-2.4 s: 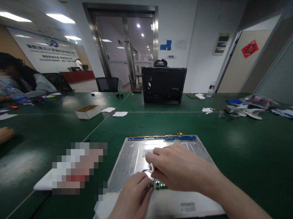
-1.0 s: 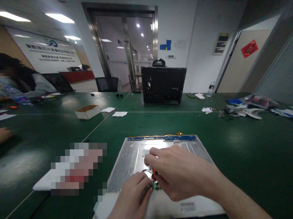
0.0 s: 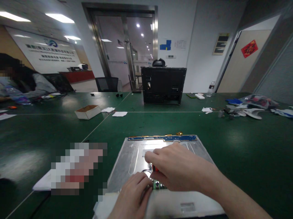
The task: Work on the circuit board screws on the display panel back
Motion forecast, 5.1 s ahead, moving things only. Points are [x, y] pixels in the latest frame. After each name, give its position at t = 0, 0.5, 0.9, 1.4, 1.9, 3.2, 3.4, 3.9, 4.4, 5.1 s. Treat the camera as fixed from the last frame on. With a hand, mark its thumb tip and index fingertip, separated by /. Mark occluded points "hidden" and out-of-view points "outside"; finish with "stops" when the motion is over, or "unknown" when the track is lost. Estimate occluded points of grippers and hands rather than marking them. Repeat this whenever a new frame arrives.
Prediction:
right hand: [154, 173]/[153, 168] [156, 174]/[154, 169] [158, 176]/[153, 172] [157, 178]/[154, 171] [154, 172]/[154, 168] [157, 177]/[154, 170] [158, 178]/[154, 172] [158, 177]/[154, 171] [154, 174]/[153, 170] [156, 176]/[153, 170]

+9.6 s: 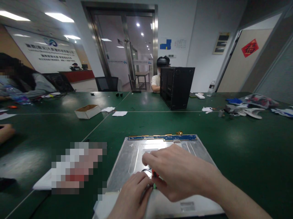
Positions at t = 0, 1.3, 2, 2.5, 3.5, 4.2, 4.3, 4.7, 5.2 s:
orange-handled screwdriver: [155, 175] [153, 177] [153, 171] [153, 169] [154, 168] [155, 169] [154, 169] [155, 172] [154, 172]
right hand: [155, 181]/[152, 172] [158, 181]/[151, 175] [155, 176]/[150, 169] [151, 171]/[152, 168] [150, 174]/[153, 167] [149, 174]/[153, 168] [151, 172]/[153, 168] [149, 177]/[152, 170] [148, 178]/[153, 171]

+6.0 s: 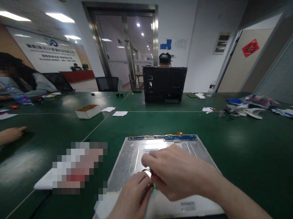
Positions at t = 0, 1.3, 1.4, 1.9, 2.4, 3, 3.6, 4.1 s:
right hand: [156, 179]/[152, 173] [149, 177]/[153, 169] [148, 175]/[153, 169] [149, 178]/[152, 170] [148, 181]/[152, 172] [149, 180]/[153, 173] stops

